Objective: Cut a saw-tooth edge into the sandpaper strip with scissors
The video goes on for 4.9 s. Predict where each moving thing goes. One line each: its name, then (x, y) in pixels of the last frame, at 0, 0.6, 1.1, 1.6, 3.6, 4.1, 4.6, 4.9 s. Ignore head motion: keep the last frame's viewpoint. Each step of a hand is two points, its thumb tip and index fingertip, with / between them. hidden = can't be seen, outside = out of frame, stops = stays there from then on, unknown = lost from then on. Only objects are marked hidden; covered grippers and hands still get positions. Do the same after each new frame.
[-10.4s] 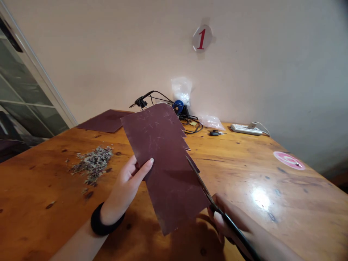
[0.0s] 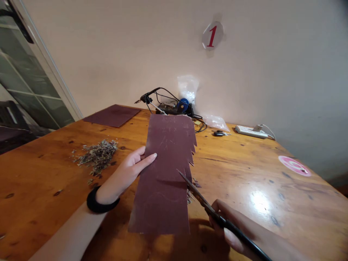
right hand: (218, 230)/(216, 234) (209, 228)/(214, 235) unknown

